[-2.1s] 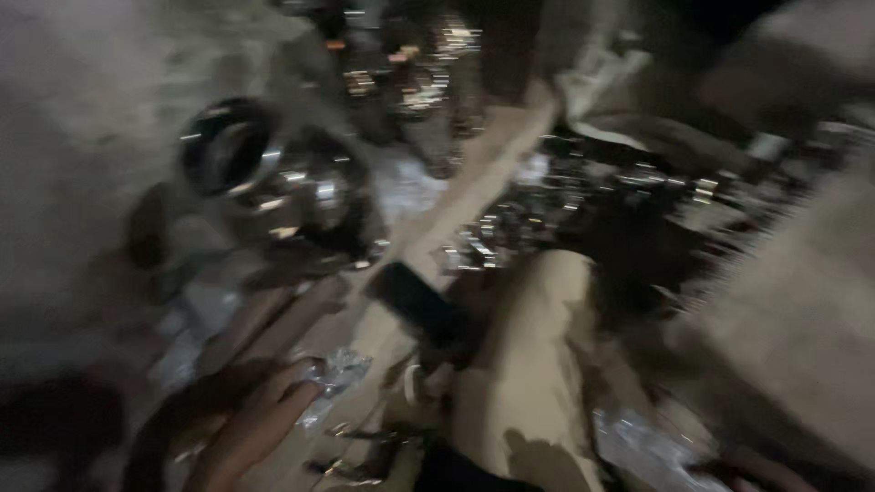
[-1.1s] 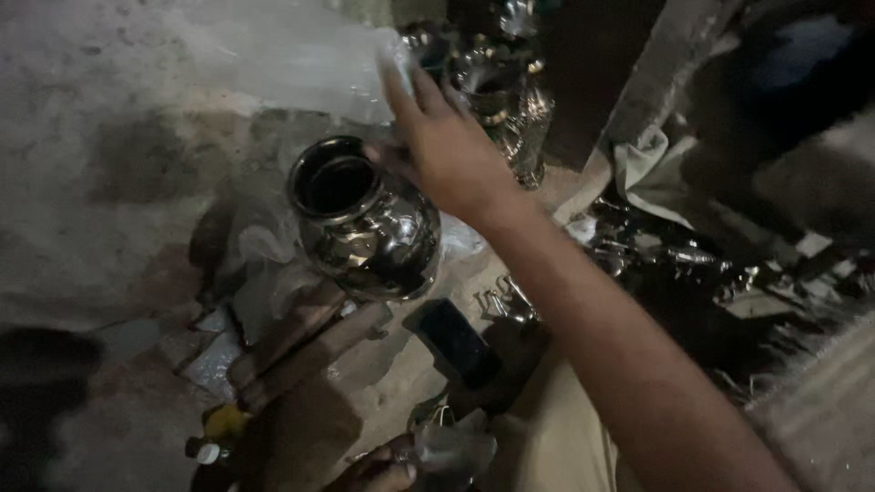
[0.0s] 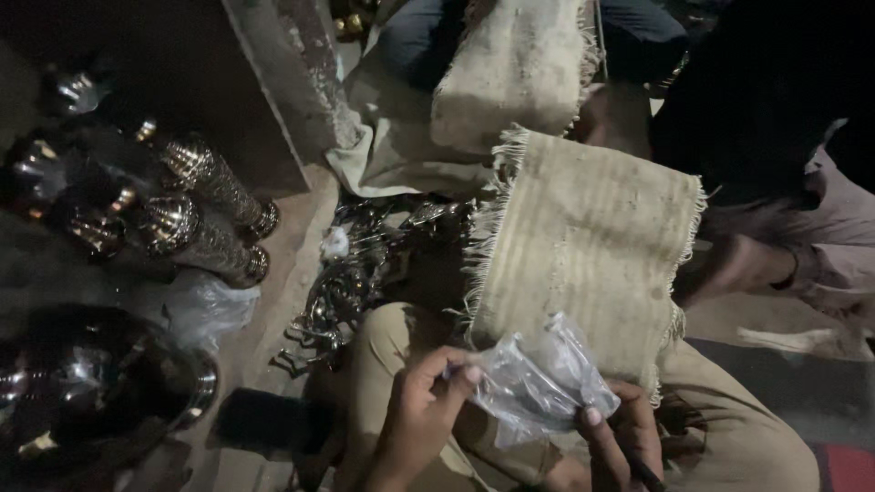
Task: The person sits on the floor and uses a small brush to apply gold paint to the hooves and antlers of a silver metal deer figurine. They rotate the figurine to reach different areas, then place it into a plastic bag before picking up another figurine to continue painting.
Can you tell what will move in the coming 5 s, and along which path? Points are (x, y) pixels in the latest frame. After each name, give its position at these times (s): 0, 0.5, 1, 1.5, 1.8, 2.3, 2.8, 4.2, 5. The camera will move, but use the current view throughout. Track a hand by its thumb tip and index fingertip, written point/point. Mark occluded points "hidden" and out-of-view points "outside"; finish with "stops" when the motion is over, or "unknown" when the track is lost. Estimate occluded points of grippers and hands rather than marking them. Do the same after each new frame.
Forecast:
silver metal deer figurine: (547, 390) (589, 301) (561, 316) (555, 317) (535, 314) (619, 295) (624, 297) (631, 285) (651, 293)
long clear plastic bag: (540, 383) (583, 294) (558, 314) (548, 313) (531, 311) (613, 281) (622, 282) (621, 285) (637, 284)
thin black-handled brush tool: (643, 471) (639, 445) (636, 420) (633, 396) (656, 375) (700, 334) (676, 350) (693, 348) (735, 348)
left hand: (480, 367)/(482, 363) (510, 269)/(521, 259) (546, 320)/(529, 263) (516, 326)/(510, 310) (512, 327)/(498, 298) (567, 344)/(555, 303) (569, 315)/(573, 294) (530, 349)/(520, 304) (508, 329)/(505, 315)
right hand: (591, 409)/(596, 386) (609, 346)/(635, 328) (602, 367)/(605, 338) (611, 359)/(620, 339) (566, 322)/(580, 283) (636, 291)/(625, 291) (623, 302)/(613, 290) (658, 308)/(679, 290) (709, 293)/(689, 292)

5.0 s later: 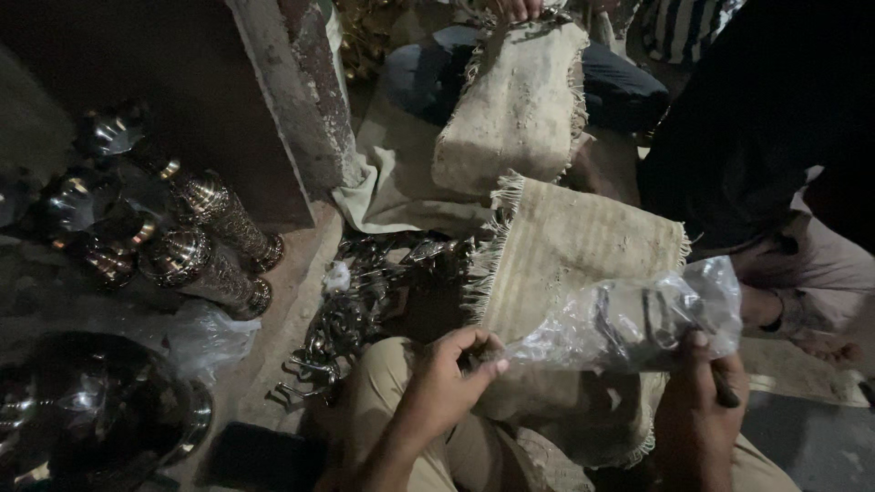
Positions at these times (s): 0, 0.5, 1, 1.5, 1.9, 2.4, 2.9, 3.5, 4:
silver metal deer figurine: (643, 335) (644, 337) (643, 341) (656, 344) (657, 348) (647, 357) (607, 347) (590, 347) (624, 349)
long clear plastic bag: (629, 325) (627, 333) (639, 334) (619, 334) (625, 339) (636, 348) (608, 336) (600, 338) (627, 340)
thin black-handled brush tool: (725, 391) (723, 384) (721, 385) (735, 388) (738, 400) (745, 410) (714, 378) (703, 383) (751, 398)
left hand: (505, 367)/(502, 353) (540, 400)/(548, 339) (527, 393)/(551, 386) (488, 329)/(490, 322) (479, 353)/(487, 341) (531, 373)/(512, 314) (536, 362)/(542, 348) (533, 350)/(519, 325) (500, 344)/(503, 344)
right hand: (698, 336)/(679, 334) (699, 335)/(680, 327) (698, 333)/(677, 322) (708, 340)/(700, 327) (718, 347)/(706, 333) (714, 356)/(716, 332) (671, 344)/(673, 330) (656, 344)/(664, 329) (707, 347)/(718, 339)

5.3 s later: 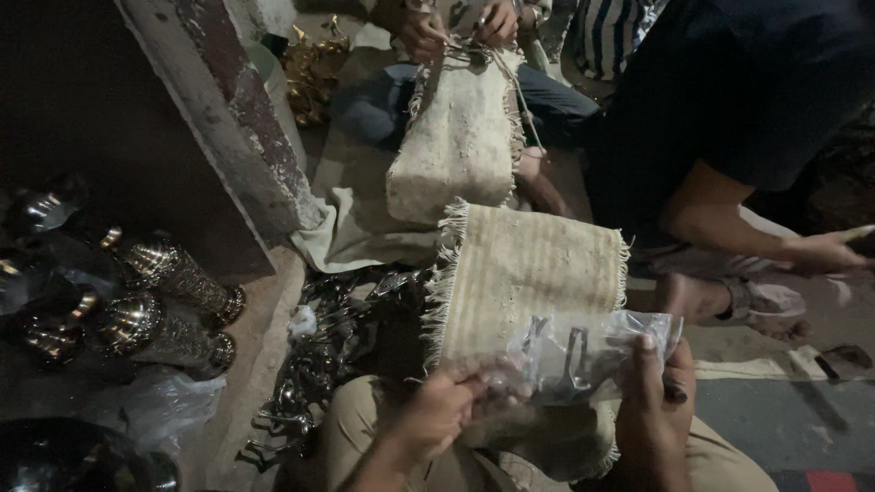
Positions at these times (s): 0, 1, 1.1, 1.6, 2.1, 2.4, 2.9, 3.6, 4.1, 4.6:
silver metal deer figurine: (554, 372) (538, 381) (535, 383) (491, 347) (416, 342) (305, 391) (287, 451) (361, 433) (415, 420) (560, 367)
long clear plastic bag: (581, 358) (557, 370) (557, 373) (583, 334) (629, 314) (511, 309) (426, 348) hidden hidden hidden
thin black-handled brush tool: (673, 391) (644, 402) (645, 401) (696, 392) (752, 383) hidden hidden hidden hidden hidden
left hand: (487, 379)/(513, 360) (487, 372)/(497, 352) (491, 373)/(497, 352) (473, 348)/(470, 329) (383, 332)/(386, 320) (252, 406)/(256, 398) outside/(247, 479) outside/(289, 483) (363, 423)/(362, 414) (505, 393)/(507, 391)
right hand: (646, 339)/(637, 340) (630, 346)/(628, 346) (631, 349)/(630, 346) (679, 334)/(676, 326) (728, 336)/(733, 334) (597, 343)/(656, 293) (509, 324)/(491, 297) (11, 372)/outside (490, 390)/(495, 361) (564, 418)/(574, 382)

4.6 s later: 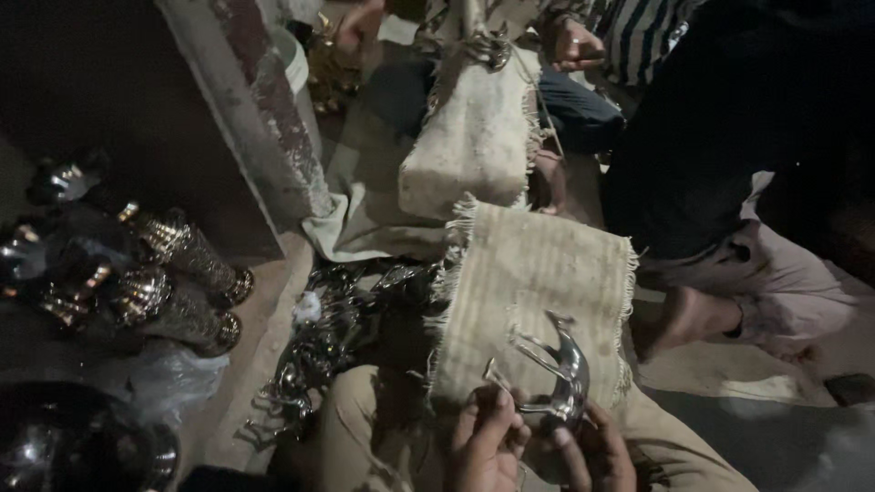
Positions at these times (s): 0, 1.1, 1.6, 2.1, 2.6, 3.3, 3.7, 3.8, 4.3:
silver metal deer figurine: (561, 376) (531, 354) (527, 317) (524, 333) (566, 399) (576, 356) (529, 378) (528, 389) (522, 423)
thin black-handled brush tool: hidden (574, 408) (682, 434) (666, 423) (652, 424) (631, 424) (656, 416) (650, 431) (623, 446)
left hand: (502, 398)/(505, 396) (528, 369)/(513, 330) (536, 328)/(521, 289) (536, 343)/(527, 301) (588, 341)/(572, 336) (528, 347)/(527, 299) (534, 384)/(520, 352) (530, 398)/(515, 368) (519, 450)/(503, 415)
right hand: (561, 428)/(575, 393) (551, 388)/(569, 340) (687, 397)/(649, 380) (627, 406)/(630, 395) (555, 392)/(567, 364) (615, 379)/(596, 367) (642, 387)/(619, 374) (628, 401)/(612, 391) (585, 431)/(583, 417)

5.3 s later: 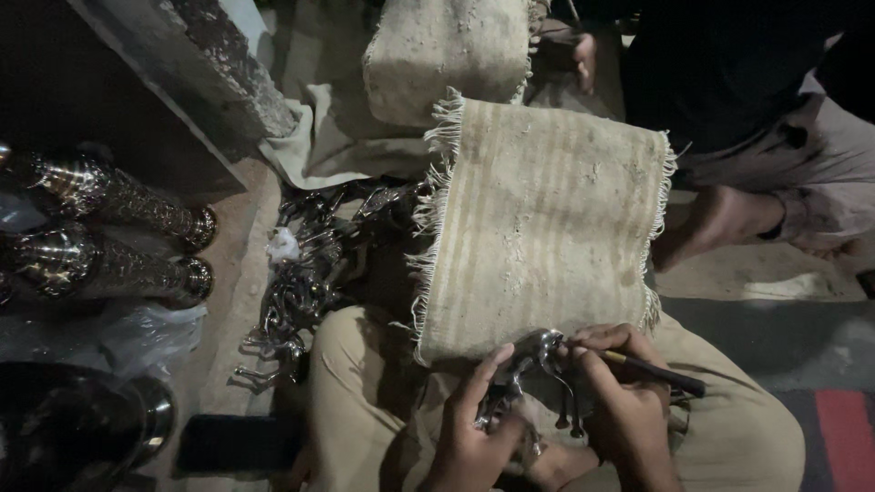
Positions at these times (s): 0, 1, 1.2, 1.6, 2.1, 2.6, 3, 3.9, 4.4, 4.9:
silver metal deer figurine: (524, 366) (523, 368) (524, 369) (526, 369) (527, 369) (528, 369) (528, 367) (523, 368) (525, 369) (535, 348)
thin black-handled brush tool: (640, 366) (646, 371) (646, 372) (649, 377) (651, 380) (653, 383) (656, 385) (652, 383) (654, 385) (697, 413)
left hand: (530, 404)/(509, 350) (530, 399)/(510, 349) (533, 403)/(511, 354) (535, 404)/(514, 355) (537, 404)/(515, 354) (537, 399)/(517, 351) (536, 396)/(518, 347) (529, 387)/(518, 347) (527, 387)/(518, 350) (554, 387)/(509, 335)
right hand: (583, 355)/(591, 349) (584, 359)/(595, 352) (583, 357)/(592, 353) (585, 363)/(593, 357) (590, 367)/(595, 365) (591, 373)/(593, 370) (591, 381)/(591, 372) (591, 388)/(591, 379) (593, 399)/(597, 388) (654, 382)/(668, 379)

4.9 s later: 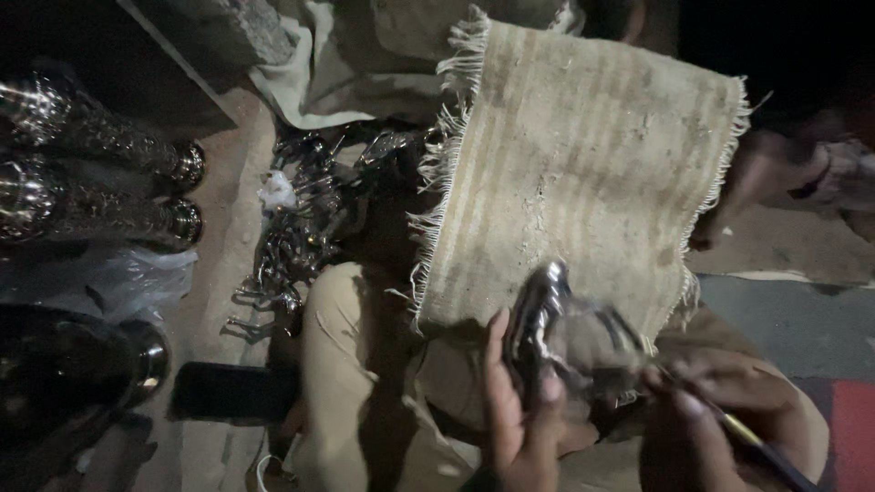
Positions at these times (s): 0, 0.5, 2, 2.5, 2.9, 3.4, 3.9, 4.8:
silver metal deer figurine: (540, 328) (550, 299) (534, 289) (522, 296) (515, 292) (527, 287) (552, 288) (549, 292)
thin black-handled brush tool: (725, 424) (689, 323) (655, 320) (658, 325) (654, 322) (708, 326) (690, 340) (654, 316)
left hand: (557, 375)/(512, 310) (550, 384)/(500, 265) (519, 324)/(516, 260) (520, 324)/(504, 252) (515, 320)/(493, 248) (507, 302)/(497, 259) (587, 366)/(511, 246) (518, 326)/(513, 237)
right hand: (676, 380)/(695, 381) (626, 274)/(641, 271) (579, 303)/(580, 288) (583, 307)/(583, 296) (578, 313)/(579, 299) (619, 291)/(623, 286) (616, 307)/(627, 297) (579, 289)/(585, 271)

